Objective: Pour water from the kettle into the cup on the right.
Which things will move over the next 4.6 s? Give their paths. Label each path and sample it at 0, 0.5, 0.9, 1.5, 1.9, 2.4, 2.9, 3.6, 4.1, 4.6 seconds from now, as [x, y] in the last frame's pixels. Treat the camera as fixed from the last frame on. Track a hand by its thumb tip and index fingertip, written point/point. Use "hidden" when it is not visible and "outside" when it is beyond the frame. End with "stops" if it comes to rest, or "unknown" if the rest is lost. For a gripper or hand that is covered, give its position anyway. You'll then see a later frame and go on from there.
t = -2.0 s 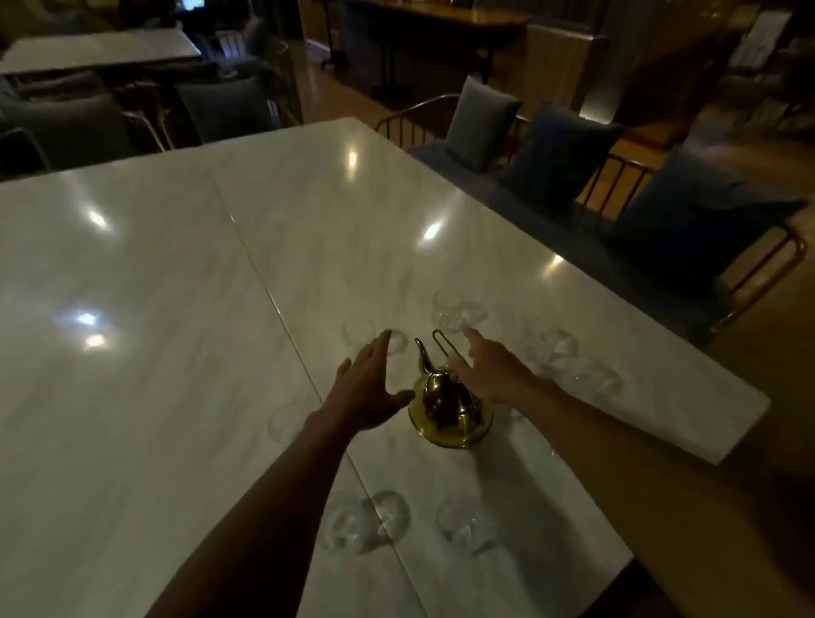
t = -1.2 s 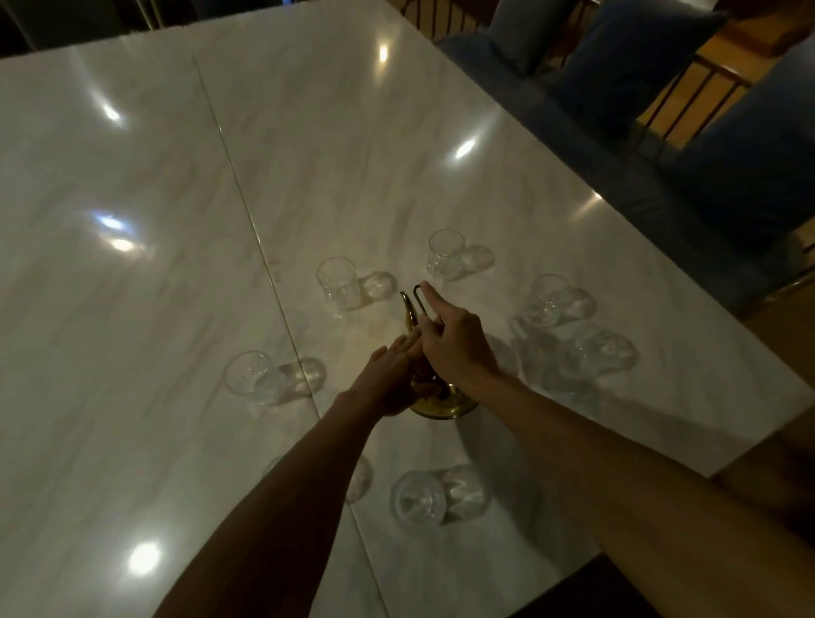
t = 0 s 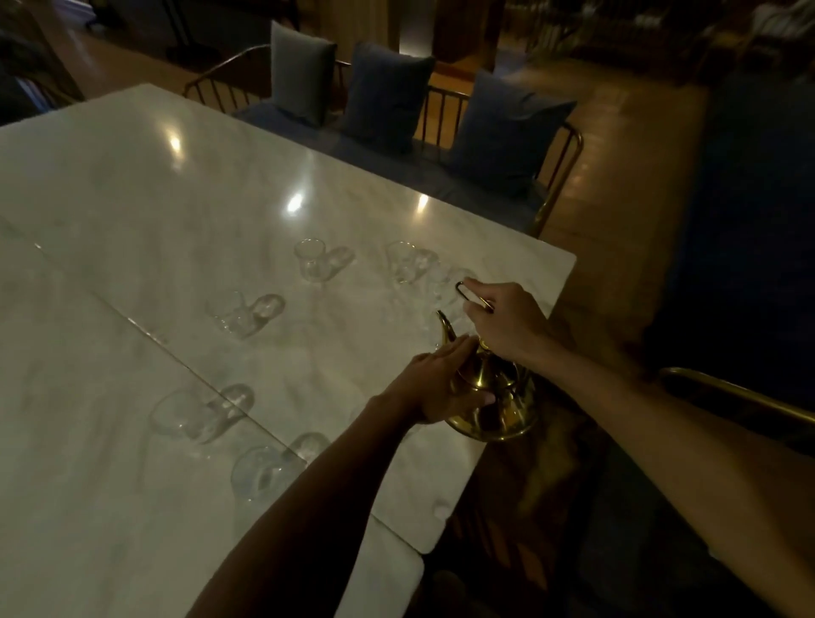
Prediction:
golden kettle: [489, 389] [518, 371] [523, 364] [522, 364] [522, 362] [526, 360] [531, 360] [534, 361] [534, 361] [537, 352]
left hand: [494, 395]/[478, 334] [521, 374]/[507, 327] [520, 365]/[507, 325] [520, 364]/[507, 325] [517, 365]/[507, 324] [523, 362]/[511, 321] [529, 361]/[517, 321] [533, 362]/[518, 320] [533, 362]/[519, 321] [544, 354]/[517, 313]
right hand: [465, 299]/[465, 272] [486, 289]/[481, 270] [481, 285]/[475, 272] [477, 288]/[470, 272] [478, 285]/[471, 275] [478, 284]/[472, 275] [483, 283]/[480, 279] [483, 285]/[477, 281] [483, 285]/[476, 278] [503, 277]/[493, 262]

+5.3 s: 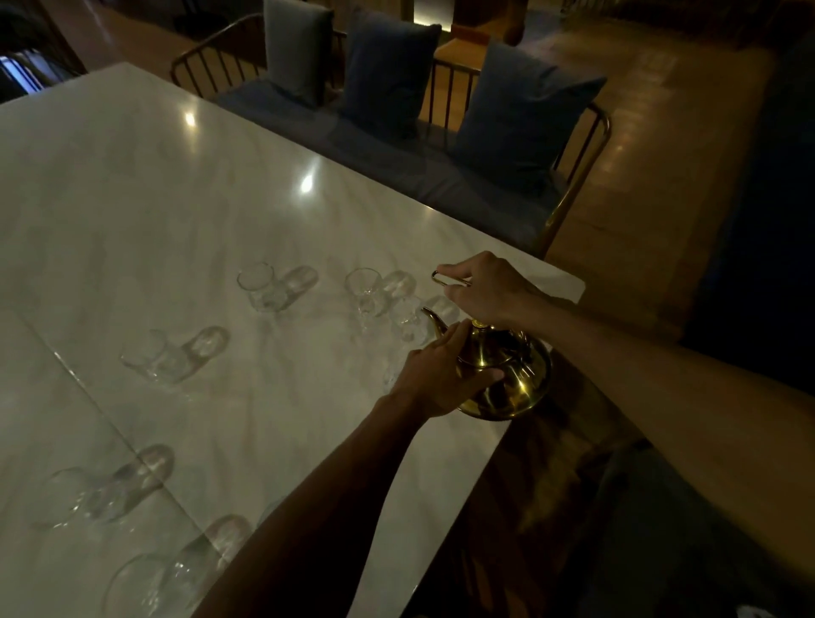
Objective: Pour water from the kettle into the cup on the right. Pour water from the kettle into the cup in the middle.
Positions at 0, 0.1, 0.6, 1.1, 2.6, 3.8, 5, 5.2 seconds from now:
golden kettle: [498, 367] [495, 360] [494, 348] [498, 345] [504, 345] [502, 342] [449, 329] [426, 375]
left hand: [500, 370]/[474, 316] [494, 363]/[472, 314] [486, 349]/[469, 309] [486, 346]/[470, 304] [497, 344]/[477, 307] [490, 344]/[476, 301] [447, 331]/[424, 278] [423, 381]/[404, 315]
right hand: [447, 281]/[441, 260] [440, 279]/[434, 257] [425, 276]/[418, 258] [425, 273]/[427, 270] [427, 272]/[427, 271] [427, 265]/[426, 264] [379, 231]/[366, 200] [349, 268]/[339, 234]

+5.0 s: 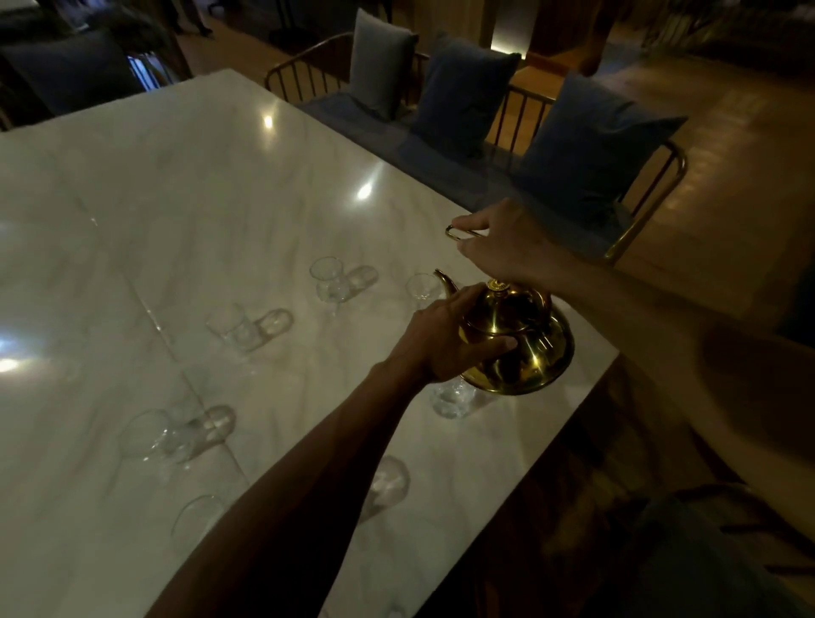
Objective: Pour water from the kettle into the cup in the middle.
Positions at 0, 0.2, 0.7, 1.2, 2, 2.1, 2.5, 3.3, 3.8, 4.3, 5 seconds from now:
golden kettle: [513, 335] [489, 373] [454, 560] outside outside outside outside outside outside outside outside
left hand: [512, 337]/[492, 286] [487, 377]/[472, 316] [451, 573]/[439, 469] outside/[409, 543] outside/[392, 555] outside/[389, 553] outside/[385, 544] outside/[383, 547] outside/[384, 551] outside/[389, 552] outside/[384, 576]
right hand: [463, 238]/[453, 210] [437, 266]/[429, 236] [385, 443]/[380, 394] [337, 526]/[326, 482] [318, 528]/[324, 503] [317, 525]/[323, 500] [315, 520]/[317, 501] [313, 514]/[316, 491] [318, 513]/[318, 492] [319, 518]/[325, 498] [316, 555]/[315, 495]

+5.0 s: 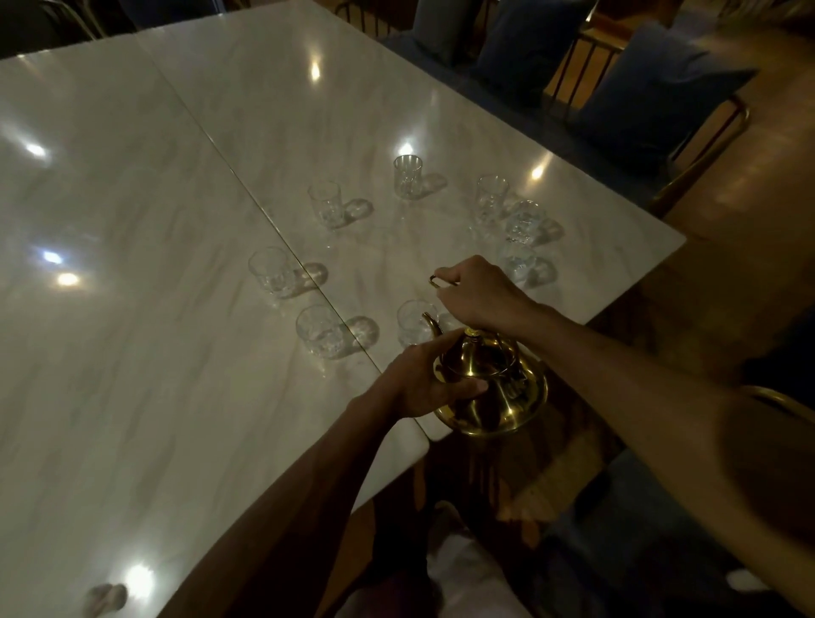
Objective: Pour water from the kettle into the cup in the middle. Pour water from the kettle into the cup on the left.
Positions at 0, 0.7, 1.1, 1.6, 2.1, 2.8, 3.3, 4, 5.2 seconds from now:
golden kettle: [488, 378] [399, 386] [378, 372] [374, 363] stops
left hand: [482, 381]/[476, 332] [400, 390]/[387, 332] [371, 372]/[364, 326] [359, 362]/[352, 320] [354, 358]/[348, 319] [352, 352]/[345, 314] [351, 351]/[345, 317] [348, 352]/[342, 315] [358, 360]/[354, 317]
right hand: [443, 287]/[435, 265] [343, 296]/[336, 268] [314, 287]/[310, 275] [305, 283]/[307, 284] [304, 283]/[298, 283] [320, 282]/[305, 284] [320, 284]/[303, 285] [312, 281]/[301, 287] [315, 278]/[314, 279]

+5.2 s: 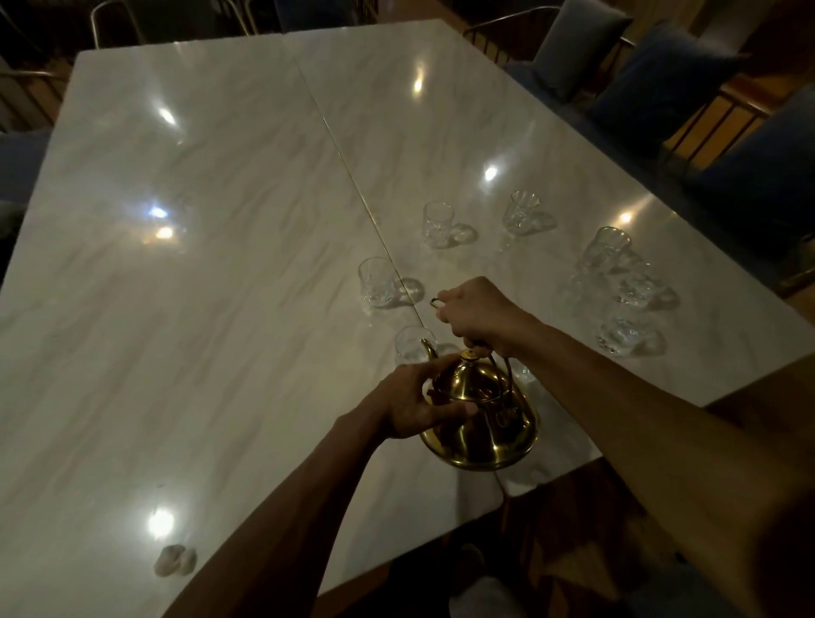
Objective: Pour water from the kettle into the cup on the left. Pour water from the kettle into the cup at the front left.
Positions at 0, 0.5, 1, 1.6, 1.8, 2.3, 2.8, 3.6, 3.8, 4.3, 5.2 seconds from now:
golden kettle: [479, 408] [482, 384] [482, 288] [471, 261] [465, 256] stops
left hand: [471, 403]/[469, 354] [479, 378]/[471, 322] [483, 285]/[463, 241] [467, 276]/[440, 230] [461, 268]/[435, 227] [457, 264]/[429, 231] [456, 261]/[430, 227] [453, 260]/[426, 233] [451, 259]/[426, 228] [448, 262]/[422, 232] [456, 262]/[430, 231]
right hand: [446, 309]/[439, 308] [454, 274]/[439, 265] [427, 185]/[417, 175] [400, 199]/[386, 196] [392, 202]/[379, 201] [387, 207]/[380, 215] [388, 210]/[387, 219] [383, 212]/[381, 222] [381, 212]/[380, 221] [378, 212]/[378, 221] [386, 208]/[385, 217]

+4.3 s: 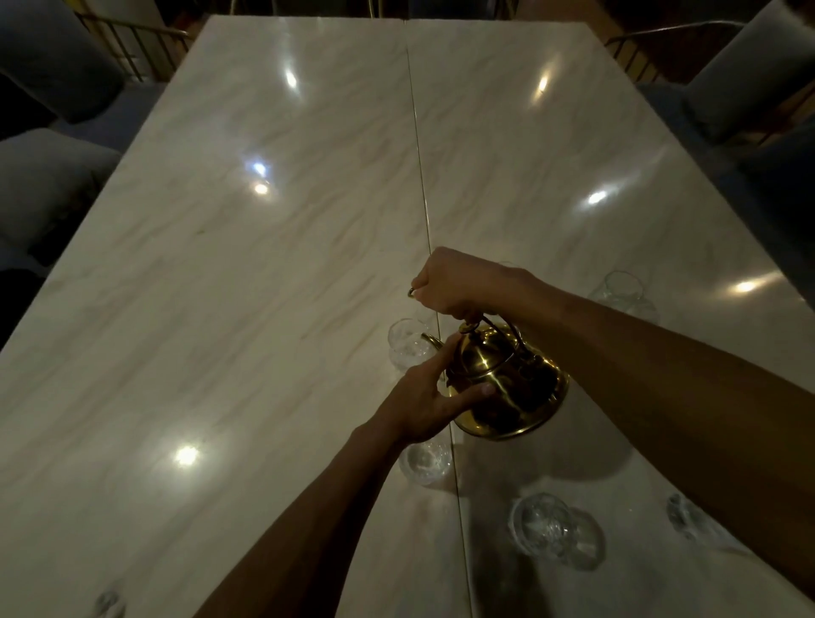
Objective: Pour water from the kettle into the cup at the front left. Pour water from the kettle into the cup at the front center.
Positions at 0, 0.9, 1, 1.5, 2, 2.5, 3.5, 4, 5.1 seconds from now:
golden kettle: [506, 378] [510, 385] [511, 386] [517, 388] [585, 361] [595, 330] [594, 318] [593, 314] [593, 307]
left hand: [489, 384]/[469, 326] [498, 392]/[479, 331] [498, 392]/[478, 333] [517, 399]/[493, 331] [592, 373]/[567, 304] [586, 335]/[566, 283] [581, 312]/[568, 277] [580, 306]/[567, 272] [581, 293]/[565, 266]
right hand: [420, 292]/[421, 296] [429, 293]/[428, 298] [428, 293]/[429, 297] [468, 278]/[459, 260] [557, 246]/[547, 227] [556, 227]/[545, 224] [544, 230]/[539, 231] [549, 232]/[537, 239] [543, 219]/[541, 229]

